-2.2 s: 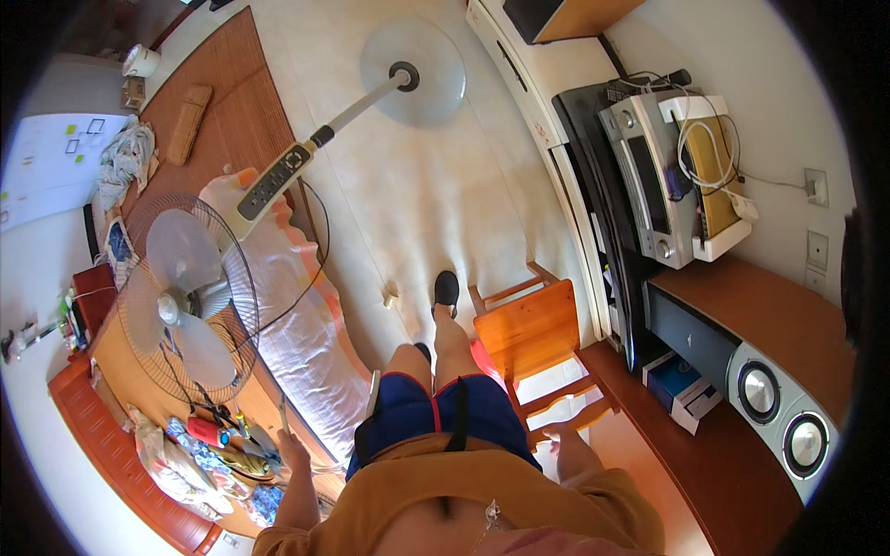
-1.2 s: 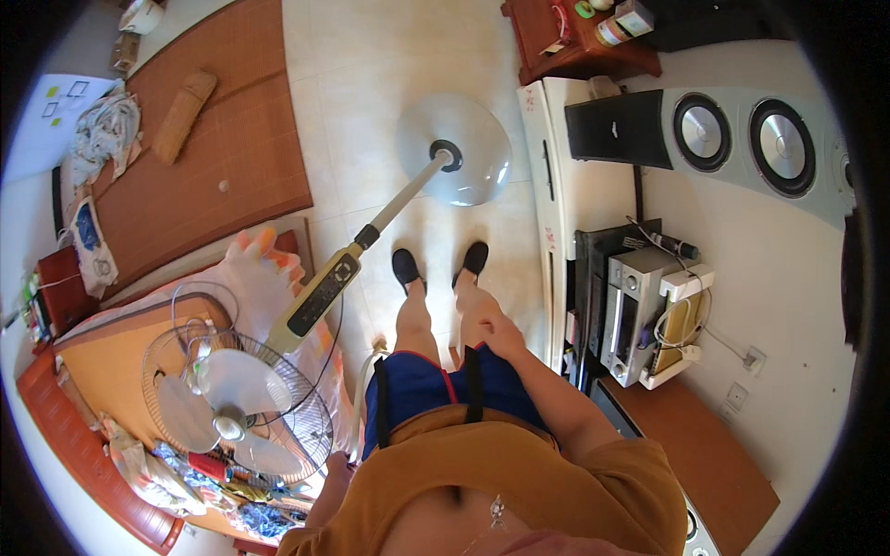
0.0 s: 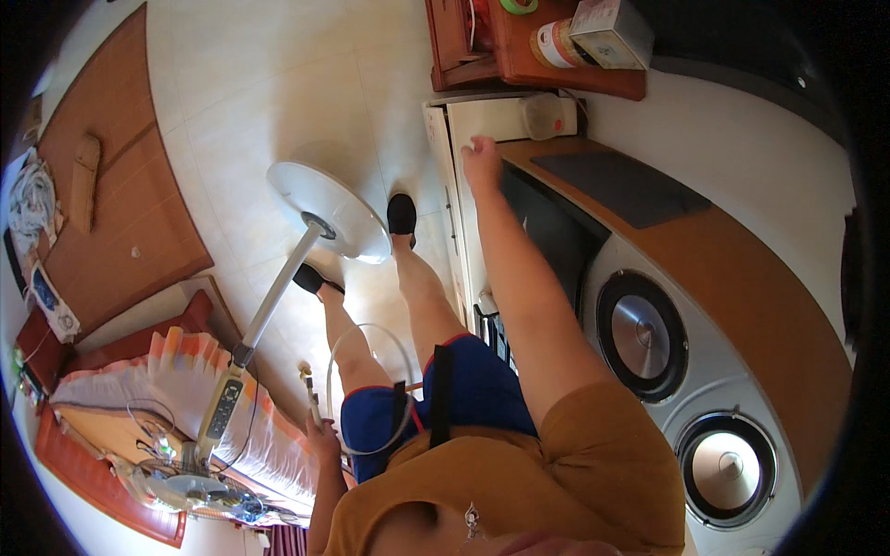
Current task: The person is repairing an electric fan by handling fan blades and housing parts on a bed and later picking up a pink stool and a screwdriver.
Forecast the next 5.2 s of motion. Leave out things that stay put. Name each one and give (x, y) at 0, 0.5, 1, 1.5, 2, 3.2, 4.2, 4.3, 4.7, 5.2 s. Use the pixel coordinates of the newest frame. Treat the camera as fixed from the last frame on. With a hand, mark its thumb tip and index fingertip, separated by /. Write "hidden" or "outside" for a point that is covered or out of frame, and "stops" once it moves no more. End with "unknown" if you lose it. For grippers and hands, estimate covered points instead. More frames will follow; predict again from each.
white plastic fan rim ring: (369, 388) (373, 352) (379, 341) (374, 340) (362, 334) outside outside outside outside (379, 527)
clear plastic lidded container: (548, 117) (548, 118) (508, 117) (495, 117) (426, 169) outside hidden hidden hidden outside
left hand: (329, 426)/(315, 410) (355, 399)/(337, 384) (357, 392)/(340, 377) (358, 387)/(332, 374) (359, 353)/(343, 332) outside/(261, 498) unknown
right hand: (465, 148)/(474, 144) (522, 115)/(561, 98) (487, 120)/(525, 91) (482, 125)/(506, 92) (426, 192)/(423, 111) outside unknown

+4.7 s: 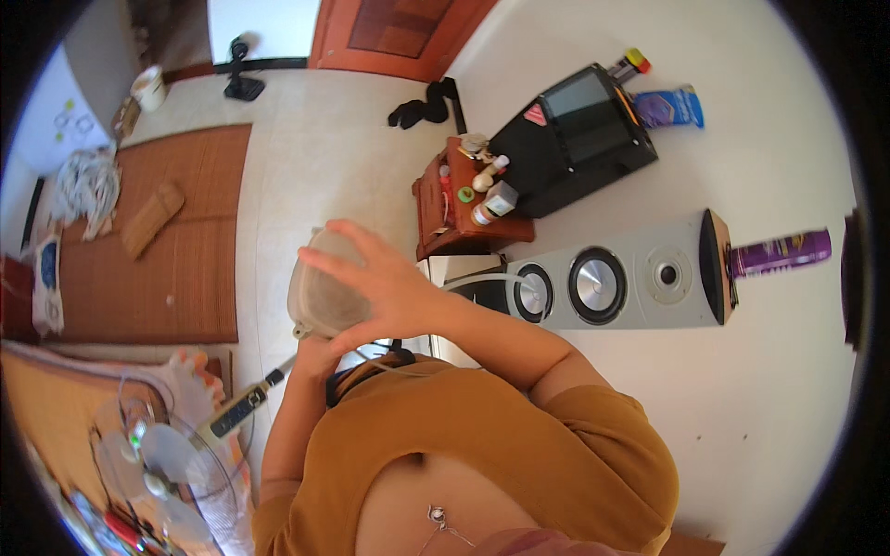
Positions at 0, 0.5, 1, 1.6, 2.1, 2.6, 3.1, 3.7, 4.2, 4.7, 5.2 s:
white plastic fan rim ring: (452, 317) (408, 358) (451, 336) (373, 371) (371, 372) (385, 371) (368, 358) (333, 355) (284, 405) (338, 439) (345, 497)
clear plastic lidded container: (331, 285) (379, 271) (405, 281) (407, 287) (436, 270) (453, 266) (455, 252) (455, 252) (455, 252) hidden hidden
left hand: (355, 331)/(339, 277) (367, 331)/(362, 288) (363, 326)/(367, 293) (298, 328)/(273, 306) (337, 383)/(307, 357) (364, 388)/(330, 373) (366, 361)/(331, 345) (306, 386)/(277, 377) (296, 412)/(303, 409) (356, 437)/(361, 430) (358, 500)/(366, 491)
right hand: (345, 345)/(312, 255) (371, 320)/(369, 239) (396, 281)/(394, 245) (411, 298)/(405, 307) (436, 281)/(428, 288) (454, 271)/(449, 270) (403, 294)/(396, 297) (347, 368)/(346, 366) (340, 381)/(332, 375) (373, 403)/(366, 395) (359, 465)/(347, 465)

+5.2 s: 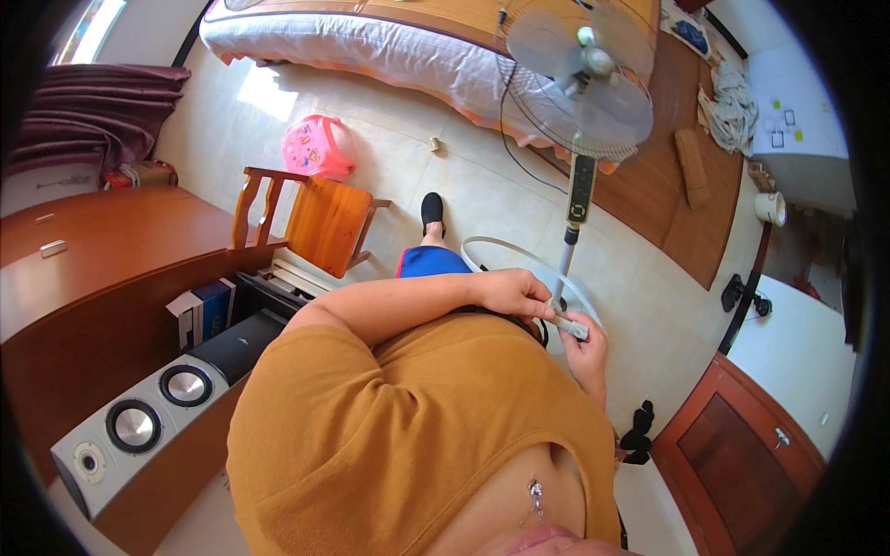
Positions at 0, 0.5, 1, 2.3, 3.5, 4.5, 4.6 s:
white plastic fan rim ring: (528, 285) (425, 198) (397, 145) outside outside outside outside
left hand: (550, 314)/(535, 318) (450, 210)/(465, 187) (394, 161)/(408, 135) outside outside outside outside
right hand: (562, 328)/(568, 317) (492, 222)/(490, 206) (437, 154)/(435, 146) outside outside outside outside

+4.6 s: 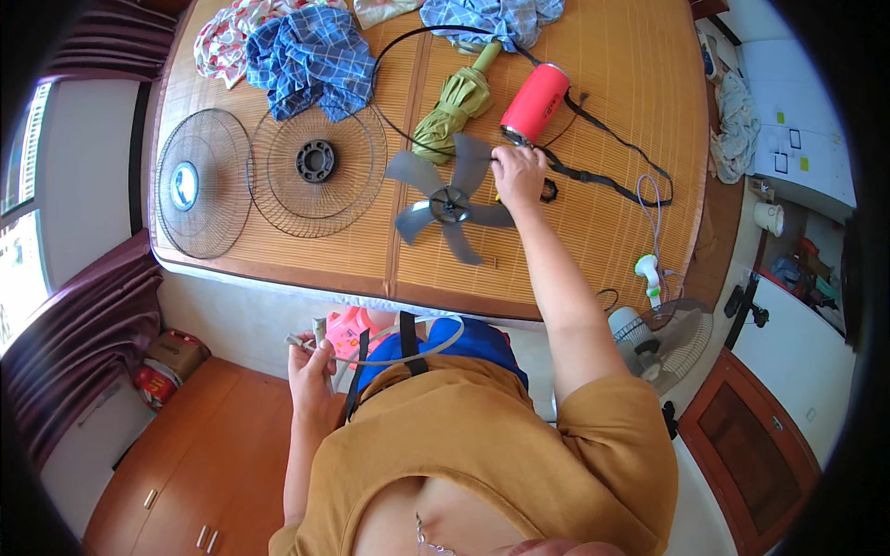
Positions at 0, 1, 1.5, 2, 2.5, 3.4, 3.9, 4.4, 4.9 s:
white plastic fan rim ring: (389, 347) (386, 349) (382, 343) (377, 329) (376, 335) (365, 350) (339, 368) (333, 376) (325, 367)
black plastic fan rim ring: (456, 95) (615, 115) (486, 201) (415, 212) (371, 225) (359, 235) (301, 267) (285, 292) (275, 269)
black wire rear fan grille: (316, 163) (316, 163) (316, 163) (316, 163) (316, 163) (316, 163) (316, 163) (313, 159) (439, 85)
left hand: (324, 340)/(317, 334) (324, 336)/(315, 328) (327, 322)/(293, 298) (330, 294)/(337, 281) (319, 290)/(325, 299) (281, 315)/(291, 322) (244, 349)/(256, 352) (236, 385)/(243, 384) (221, 377)/(227, 374)
right hand: (496, 161)/(500, 158) (632, 144)/(638, 142) (525, 245)/(529, 244) (428, 316)/(425, 315) (411, 315)/(408, 311) (476, 339)/(481, 335) (534, 223)/(530, 216) (377, 175)/(387, 169) (523, 163)/(528, 147)

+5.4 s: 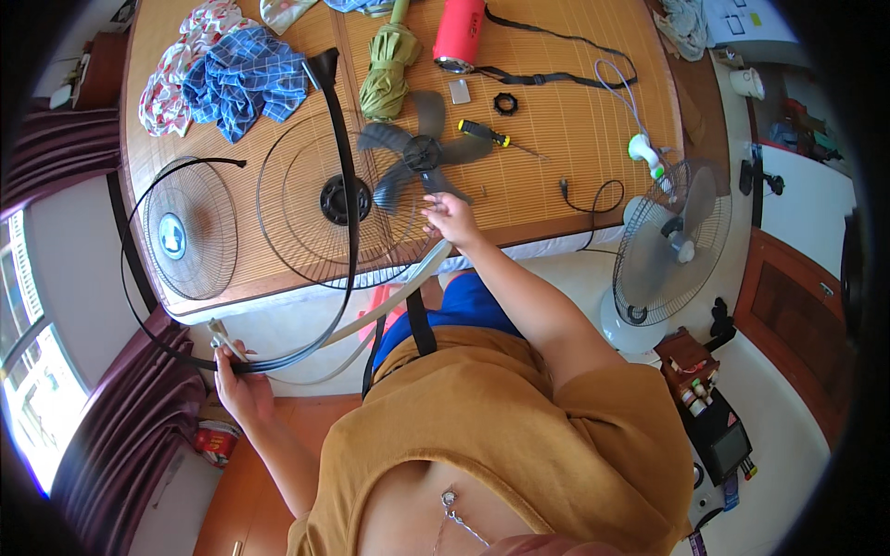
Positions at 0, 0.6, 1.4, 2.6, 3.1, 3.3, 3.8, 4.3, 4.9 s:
white plastic fan rim ring: (348, 327) (348, 330) (338, 334) (362, 311) (360, 311) (366, 313) (354, 317) (349, 310) (287, 285)
black plastic fan rim ring: (236, 243) (245, 233) (245, 232) (266, 210) (275, 225) (279, 214) (283, 234) (255, 211) (238, 173)
black wire rear fan grille: (345, 199) (334, 207) (334, 207) (334, 207) (334, 207) (334, 207) (343, 203) (371, 177) (626, 213)
dark five-blade fan propeller: (421, 153) (424, 153) (334, 189) (338, 192) (338, 192) (338, 192) (338, 192) (380, 167) (671, 241)
left hand: (217, 352)/(226, 349) (222, 353)/(233, 349) (221, 356)/(231, 356) (225, 327)/(236, 324) (227, 330)/(236, 327) (226, 329)/(237, 329) (224, 339)/(236, 339) (210, 337)/(218, 332) (126, 276)/(140, 281)
right hand: (426, 211)/(425, 198) (435, 190)/(447, 181) (365, 221)/(366, 208) (478, 178)/(481, 177) (442, 151)/(445, 160) (391, 178)/(409, 181) (405, 186)/(410, 190) (452, 182)/(452, 188) (651, 250)/(647, 248)

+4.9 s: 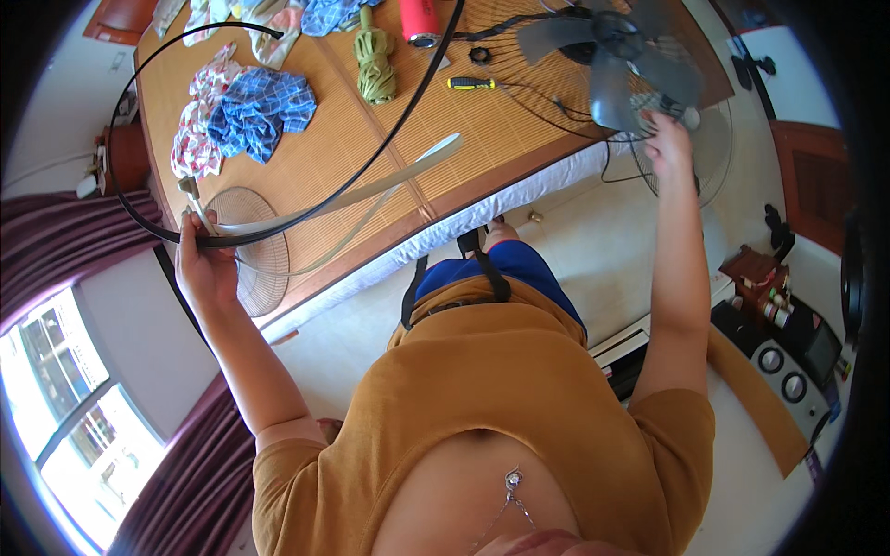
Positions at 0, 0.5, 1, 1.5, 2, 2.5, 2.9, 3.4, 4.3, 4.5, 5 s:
white plastic fan rim ring: (327, 211) (488, 229) (676, 284) (733, 301) (766, 294) (779, 260) (780, 230) (791, 206) (768, 122) (758, 101) (734, 84)
black plastic fan rim ring: (271, 125) (528, 124) (722, 250) (762, 288) (787, 290) (801, 247) (804, 203) (822, 175) (775, 90) (759, 68) (725, 42)
black wire rear fan grille: (584, 56) (730, 259) (712, 343) (717, 375) (714, 378) (738, 352) (753, 334) (771, 316) (784, 248) (799, 205) (799, 131)
dark five-blade fan propeller: (616, 42) (749, 281) (716, 364) (722, 393) (718, 394) (744, 368) (759, 348) (779, 329) (793, 257) (809, 214) (803, 127)
left hand: (183, 223)/(195, 220) (342, 117)/(364, 127) (703, 163)/(700, 179) (777, 225)/(772, 237) (793, 233)/(788, 239) (800, 196)/(797, 204) (805, 170)/(805, 179) (821, 159)/(819, 164) (764, 75)/(764, 79) (749, 59)/(749, 63) (716, 44)/(717, 48)
right hand: (651, 111)/(648, 112) (714, 333)/(708, 327) (677, 394)/(674, 390) (681, 417)/(681, 412) (676, 418)/(676, 411) (707, 389)/(706, 385) (724, 371)/(723, 367) (743, 349)/(740, 346) (771, 290)/(768, 287) (791, 249)/(789, 247) (798, 174)/(795, 173)

